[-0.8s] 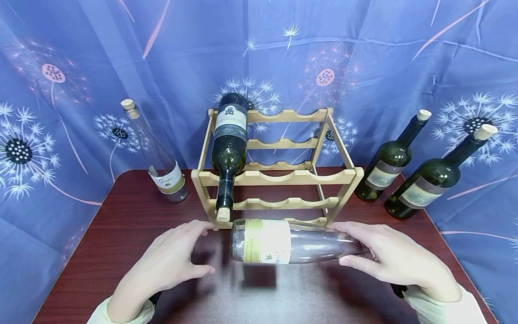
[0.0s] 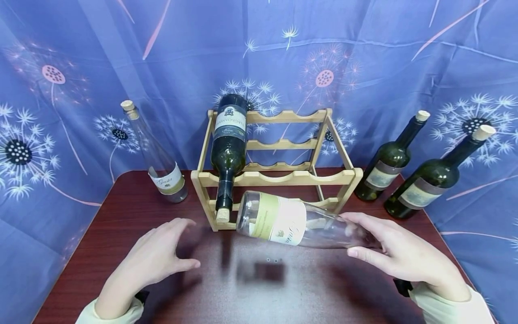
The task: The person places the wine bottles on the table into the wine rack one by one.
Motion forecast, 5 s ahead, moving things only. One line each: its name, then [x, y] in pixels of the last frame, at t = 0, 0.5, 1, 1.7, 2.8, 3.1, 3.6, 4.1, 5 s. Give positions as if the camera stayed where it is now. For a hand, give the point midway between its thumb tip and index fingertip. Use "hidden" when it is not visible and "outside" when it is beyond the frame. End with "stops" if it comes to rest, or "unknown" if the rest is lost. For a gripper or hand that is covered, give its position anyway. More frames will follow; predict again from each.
clear wine bottle with white and yellow label: [309, 226] [312, 214] [308, 205] [297, 197] [291, 193] [289, 194] [286, 192] [284, 187] [278, 172]
left hand: [200, 244] [191, 238] [186, 233] [183, 231] [183, 229] stops
right hand: [347, 236] [346, 232] [341, 228] [325, 231] [313, 236] [316, 244] [308, 242] [303, 238] [287, 227]

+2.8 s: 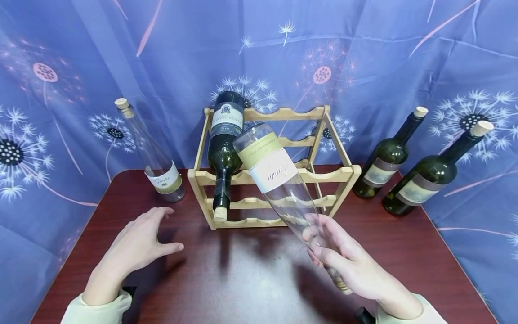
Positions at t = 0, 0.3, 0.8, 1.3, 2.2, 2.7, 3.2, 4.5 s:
clear wine bottle with white and yellow label: [289, 192] [287, 193] [284, 191] [281, 186] [275, 171] [274, 164] [272, 159] [272, 154]
right hand: [311, 234] [314, 242] [306, 241] [301, 236] [285, 225] [279, 215] [277, 205] [274, 195]

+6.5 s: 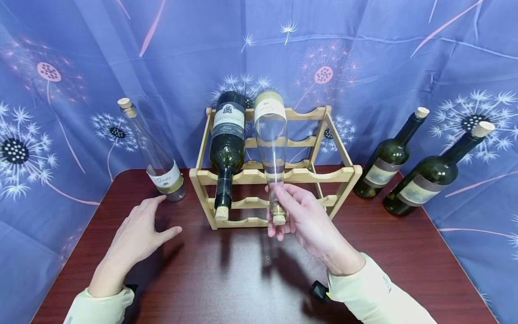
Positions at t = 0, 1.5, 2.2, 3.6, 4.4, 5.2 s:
clear wine bottle with white and yellow label: [155, 158] [155, 158] [154, 158] [149, 162] [141, 168] [139, 180]
left hand: [175, 212] [156, 181] [162, 173] [159, 173] [150, 183] [141, 195]
right hand: [273, 190] [298, 228] [295, 246] [300, 247] stops

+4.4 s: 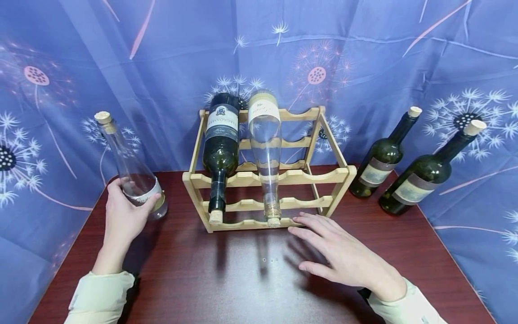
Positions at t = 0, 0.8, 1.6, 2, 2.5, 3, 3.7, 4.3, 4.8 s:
clear wine bottle with white and yellow label: [134, 172] [131, 184] [133, 201] [136, 206] [144, 212] [150, 219] [157, 229] [170, 236] [181, 240]
left hand: [143, 187] [134, 200] [131, 207] [133, 210] [134, 214] [140, 220] [149, 232] [160, 239] [171, 243]

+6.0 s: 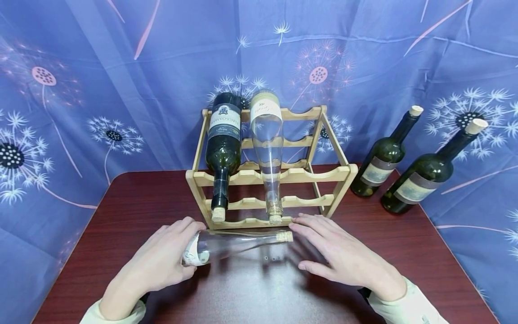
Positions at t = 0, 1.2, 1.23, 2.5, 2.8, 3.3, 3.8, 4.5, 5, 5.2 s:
clear wine bottle with white and yellow label: [214, 246] [246, 255] [246, 255] [263, 258] [265, 259] [272, 257] [278, 255] [290, 253] [306, 251] [315, 247]
left hand: [204, 248] [234, 258] [235, 258] [253, 262] [255, 262] [248, 263] [243, 261] [236, 259] [227, 255] [222, 253]
right hand: [296, 245] [291, 252] [290, 252] [287, 257] [291, 256] [298, 254] [303, 252] [316, 250] [332, 249] [342, 248]

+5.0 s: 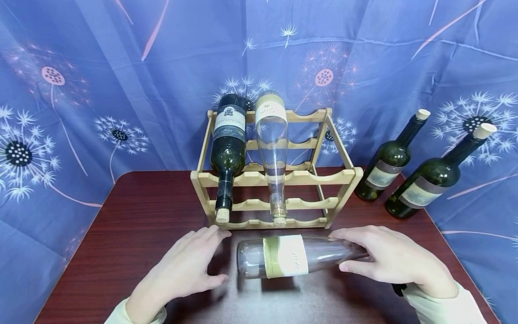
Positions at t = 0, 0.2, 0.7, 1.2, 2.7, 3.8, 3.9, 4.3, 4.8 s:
clear wine bottle with white and yellow label: [310, 254] [319, 250] [341, 246] [366, 240] [380, 202] [355, 190] [354, 189] [344, 183] [338, 179]
left hand: [230, 256] [225, 254] [212, 247] [202, 241] [190, 225] stops
right hand: [336, 253] [346, 251] [371, 248] [398, 244] [408, 222] [380, 219] [378, 219] [374, 222] [369, 223]

